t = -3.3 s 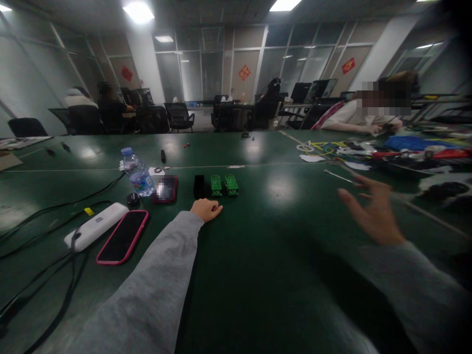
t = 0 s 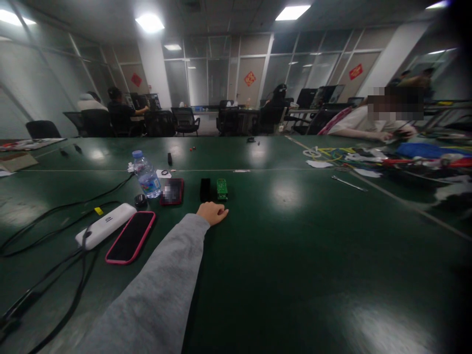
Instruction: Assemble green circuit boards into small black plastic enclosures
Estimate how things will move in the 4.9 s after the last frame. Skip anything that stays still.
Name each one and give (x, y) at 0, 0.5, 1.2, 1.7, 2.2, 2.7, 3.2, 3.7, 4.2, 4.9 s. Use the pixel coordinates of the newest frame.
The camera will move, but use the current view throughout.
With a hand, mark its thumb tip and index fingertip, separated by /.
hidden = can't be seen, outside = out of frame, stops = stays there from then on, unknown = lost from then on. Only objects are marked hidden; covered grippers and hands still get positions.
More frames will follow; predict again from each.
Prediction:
black plastic enclosure: hidden hidden (261, 214) (232, 225) stops
green circuit board: hidden hidden (262, 210) (232, 220) stops
left hand: (228, 211)/(220, 216) (228, 211)/(219, 216) (227, 207)/(220, 214) (225, 203)/(218, 212) (207, 191)/(205, 201) (199, 190)/(198, 188) stops

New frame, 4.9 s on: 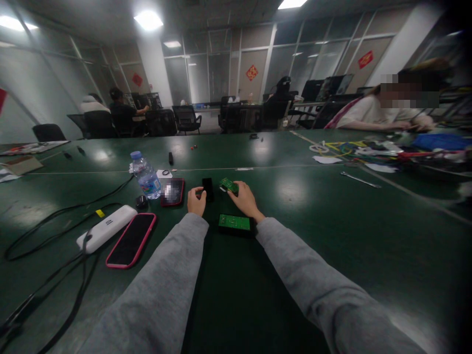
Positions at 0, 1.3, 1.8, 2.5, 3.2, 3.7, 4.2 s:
black plastic enclosure: (207, 189) (207, 189) (207, 189) (218, 193) hidden hidden hidden
right hand: (231, 192)/(234, 183) (230, 192)/(234, 183) (219, 201)/(213, 192) (217, 205)/(225, 199) unknown

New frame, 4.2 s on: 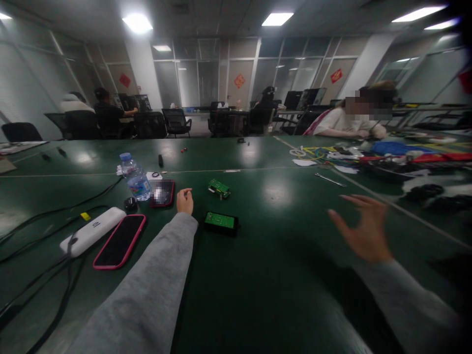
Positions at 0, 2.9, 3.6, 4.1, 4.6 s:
green circuit board: (219, 188) hidden hidden (238, 198) (224, 198)
black plastic enclosure: hidden hidden hidden (239, 201) (224, 202)
left hand: (188, 193)/(190, 190) (190, 192)/(193, 191) (191, 192)/(194, 191) (201, 193)/(202, 192) (209, 197)/(210, 193)

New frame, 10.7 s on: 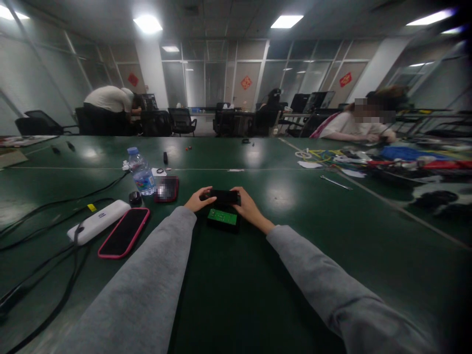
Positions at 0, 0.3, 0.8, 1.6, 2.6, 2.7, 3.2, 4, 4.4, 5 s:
black plastic enclosure: (222, 198) (220, 200) (221, 198) (223, 197) (222, 196) (222, 196) (223, 192) (221, 192) (238, 188) (244, 180)
left hand: (214, 200)/(212, 188) (215, 202)/(213, 189) (216, 205)/(214, 191) (217, 204)/(214, 191) (215, 197)/(213, 185) (214, 198)/(212, 184) (214, 195)/(216, 188) (214, 196)/(213, 186) (217, 224)/(227, 207) (221, 214)/(224, 209)
right hand: (232, 203)/(231, 192) (234, 207)/(231, 195) (230, 206)/(233, 191) (230, 205)/(232, 191) (229, 205)/(231, 192) (229, 205)/(231, 192) (231, 198)/(230, 185) (231, 198)/(229, 186) (242, 192)/(243, 183) (243, 186)/(238, 185)

